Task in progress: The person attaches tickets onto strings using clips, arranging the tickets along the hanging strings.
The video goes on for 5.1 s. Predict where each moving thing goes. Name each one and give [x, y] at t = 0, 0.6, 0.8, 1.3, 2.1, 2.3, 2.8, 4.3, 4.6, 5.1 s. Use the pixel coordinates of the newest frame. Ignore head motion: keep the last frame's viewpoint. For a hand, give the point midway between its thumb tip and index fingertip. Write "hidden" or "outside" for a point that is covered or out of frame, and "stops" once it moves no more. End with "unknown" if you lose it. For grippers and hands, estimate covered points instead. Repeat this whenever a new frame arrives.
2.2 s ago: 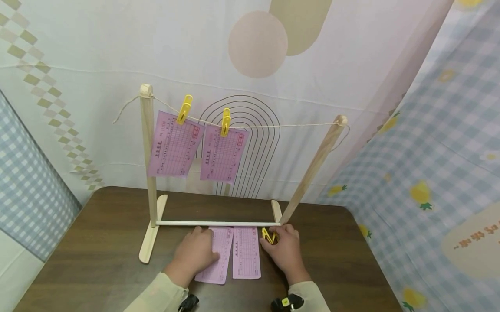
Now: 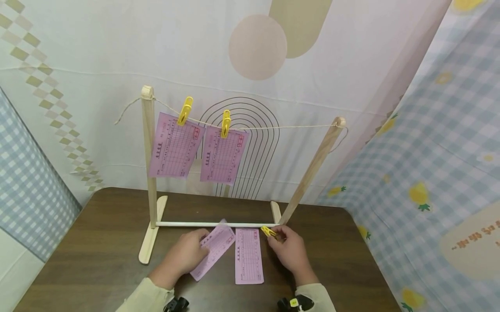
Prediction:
pink paper ticket: [213, 250] [218, 242] [219, 240] [227, 235] [234, 215] [237, 210] [238, 200] [253, 182] [258, 184] [261, 177]
yellow clothespin: [270, 231] [265, 230] [265, 228] [267, 224] [274, 209] [276, 202] [279, 191] [284, 120] [283, 118] [278, 125]
left hand: [211, 242] [214, 239] [216, 238] [222, 232] [227, 217] [230, 211] [231, 201] [246, 183] [250, 184] [253, 178]
right hand: [272, 235] [269, 227] [269, 228] [272, 222] [278, 209] [281, 201] [286, 187] [291, 113] [289, 109] [283, 116]

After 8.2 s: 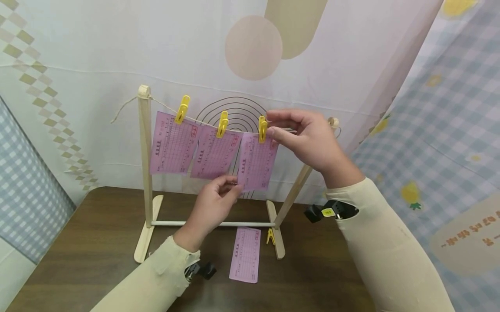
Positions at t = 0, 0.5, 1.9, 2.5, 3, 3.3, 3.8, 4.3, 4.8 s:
left hand: [243, 184] [235, 192] [241, 230] [239, 235] [239, 239] [240, 241] [237, 243] stops
right hand: [269, 125] [288, 137] [268, 225] [271, 231] [272, 234] [271, 235] [270, 238] stops

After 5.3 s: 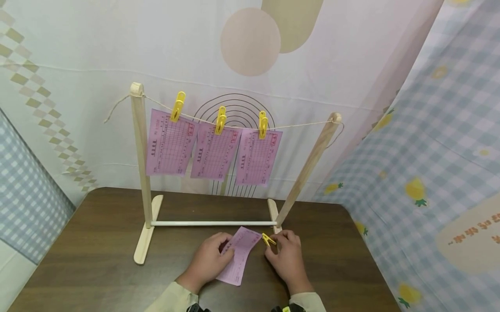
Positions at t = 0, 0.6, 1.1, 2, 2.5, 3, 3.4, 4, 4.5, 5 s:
pink paper ticket: [237, 255] [236, 251] [235, 250] [238, 241] [240, 232] [246, 225] [255, 217] [263, 206] [271, 195] [283, 187]
yellow clothespin: [269, 240] [270, 239] [272, 233] [271, 231] [273, 224] [281, 212] [288, 200] [295, 172] [300, 142] [312, 115]
left hand: [237, 246] [233, 241] [233, 241] [235, 233] [235, 228] [241, 220] [250, 212] [257, 202] [265, 191] [277, 181]
right hand: [271, 243] [274, 240] [275, 229] [276, 232] [279, 223] [288, 211] [296, 198] [304, 170] [310, 137] [320, 107]

